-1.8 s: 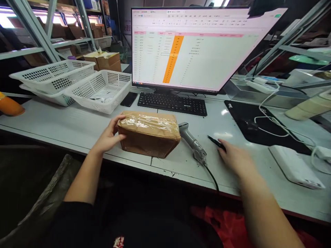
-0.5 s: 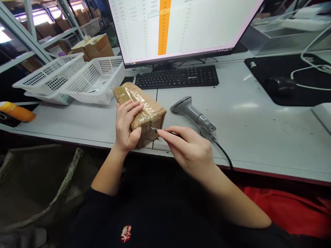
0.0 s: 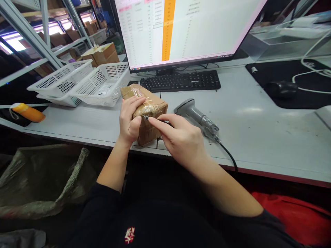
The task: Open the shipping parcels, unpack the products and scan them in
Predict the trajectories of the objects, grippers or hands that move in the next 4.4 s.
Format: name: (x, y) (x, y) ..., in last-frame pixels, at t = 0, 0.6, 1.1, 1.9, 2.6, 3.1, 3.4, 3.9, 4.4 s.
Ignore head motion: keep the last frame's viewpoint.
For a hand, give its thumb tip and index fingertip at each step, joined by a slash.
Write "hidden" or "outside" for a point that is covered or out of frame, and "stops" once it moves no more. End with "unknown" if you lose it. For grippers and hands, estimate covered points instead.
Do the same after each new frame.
taped crumpled cardboard box: (145, 112) (147, 112) (144, 111) (143, 110) (140, 120) (149, 117) (150, 118) (148, 118) (151, 119)
black pen-shaped cutter: (161, 122) (172, 122) (169, 123) (172, 128) (167, 116) (185, 103) (181, 144) (170, 141) (192, 139)
left hand: (141, 116)/(148, 100) (143, 120)/(149, 106) (150, 119)/(148, 105) (147, 116)/(147, 107) (122, 134)/(123, 129) (155, 138)/(151, 118) (152, 137)/(150, 116) (147, 139)/(147, 114) (157, 135)/(154, 113)
right hand: (162, 127)/(149, 119) (173, 125)/(162, 118) (169, 127)/(157, 120) (169, 129)/(163, 120) (165, 99)/(162, 109) (181, 108)/(174, 91) (178, 146)/(163, 140) (167, 142)/(156, 135) (196, 142)/(185, 133)

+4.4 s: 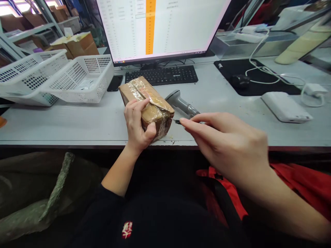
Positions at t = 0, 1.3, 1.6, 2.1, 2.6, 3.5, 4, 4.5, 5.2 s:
taped crumpled cardboard box: (147, 108) (147, 106) (147, 107) (149, 109) (146, 114) (138, 112) (145, 113) (144, 113) (148, 115)
black pen-shaped cutter: (189, 123) (186, 124) (184, 122) (206, 120) (181, 98) (166, 100) (248, 76) (181, 96) (216, 98)
left hand: (155, 124)/(150, 102) (156, 119)/(150, 109) (156, 119)/(149, 110) (157, 125)/(150, 106) (131, 128)/(122, 120) (135, 128)/(126, 121) (135, 129)/(126, 121) (135, 128)/(126, 120) (135, 109)/(131, 94)
right hand: (192, 125)/(181, 119) (185, 127)/(170, 122) (181, 123)/(167, 119) (195, 118)/(186, 108) (174, 80)/(171, 92) (132, 112)/(134, 117) (199, 82)/(188, 91) (139, 109)/(137, 114) (199, 94)/(201, 98)

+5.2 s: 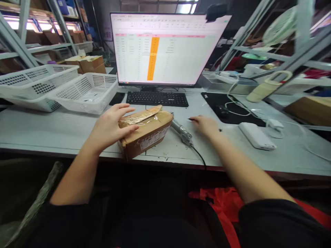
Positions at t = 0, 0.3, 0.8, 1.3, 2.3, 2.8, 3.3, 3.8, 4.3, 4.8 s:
taped crumpled cardboard box: (146, 131) (143, 133) (140, 128) (147, 136) hidden hidden hidden (60, 121) stops
gray corded barcode scanner: (180, 131) (180, 131) (180, 131) (180, 131) (180, 131) (180, 131) (180, 131) (165, 111) (146, 110) (181, 126)
light blue product box: hidden hidden hidden (149, 127) (139, 127) (156, 103) (138, 129) stops
left hand: (137, 125)/(134, 112) (141, 121)/(143, 115) (136, 106)/(142, 104) (141, 107)/(140, 110) unknown
right hand: (190, 118)/(191, 122) (172, 112)/(165, 112) (154, 131)/(150, 118) (157, 121)/(153, 114) (157, 131)/(136, 114) (167, 95)/(163, 83) (168, 126)/(170, 112) (168, 114)/(162, 107) (155, 119)/(144, 106) (184, 115)/(180, 116)

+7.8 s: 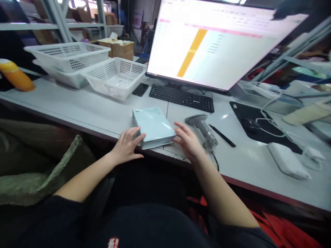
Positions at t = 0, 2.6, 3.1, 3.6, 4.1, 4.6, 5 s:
gray corded barcode scanner: (202, 130) (202, 130) (202, 130) (202, 130) (202, 130) (205, 128) (206, 122)
cardboard box with beauty logo and shipping label: hidden outside outside outside (155, 120) (154, 117) (153, 116)
right hand: (177, 127)/(174, 122) (259, 223)/(269, 227) outside unknown

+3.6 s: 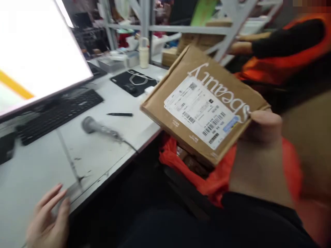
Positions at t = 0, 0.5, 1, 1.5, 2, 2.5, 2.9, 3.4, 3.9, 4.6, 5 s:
black pen-shaped cutter: (120, 114) (120, 114) (120, 114) (120, 114) (120, 114) (120, 114) (120, 114) (120, 114) (120, 114) (113, 113) (107, 112)
gray corded barcode scanner: (101, 130) (101, 130) (98, 129) (36, 163) (69, 142) (68, 149) stops
cardboard box with beauty logo and shipping label: (203, 107) (10, 207) (38, 177) (33, 180) (15, 196) (21, 204) (24, 202) (23, 199) (6, 211) outside (3, 187)
right hand: (238, 108)/(221, 90) (46, 181)/(31, 161) (94, 133)/(92, 124) (38, 168)/(42, 153) (73, 145)/(68, 129) (94, 112)/(92, 111) (92, 107)/(91, 107) (93, 106)/(91, 106) (39, 191)/outside (89, 124)/(80, 115) (105, 117)/(101, 114)

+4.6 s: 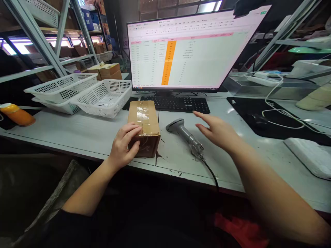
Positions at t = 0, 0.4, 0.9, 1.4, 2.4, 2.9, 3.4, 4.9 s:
black pen-shaped cutter: (221, 129) (219, 128) (172, 150) (197, 147) (180, 139) (178, 141) (176, 144) (183, 138)
cardboard box with beauty logo and shipping label: (144, 127) (144, 127) (152, 128) (156, 133) (145, 137) (151, 136) (147, 132) (149, 134)
left hand: (139, 143)/(141, 128) (138, 137)/(139, 128) (150, 140)/(152, 133) (154, 142)/(157, 135) (111, 130)/(117, 127) (146, 154)/(143, 140) (151, 148)/(153, 135) (152, 145)/(151, 147)
right hand: (196, 126)/(192, 114) (215, 131)/(209, 125) (179, 153)/(168, 149) (195, 151)/(186, 145) (173, 131)/(169, 139) (155, 112)/(154, 118) (183, 149)/(172, 140) (190, 142)/(181, 137)

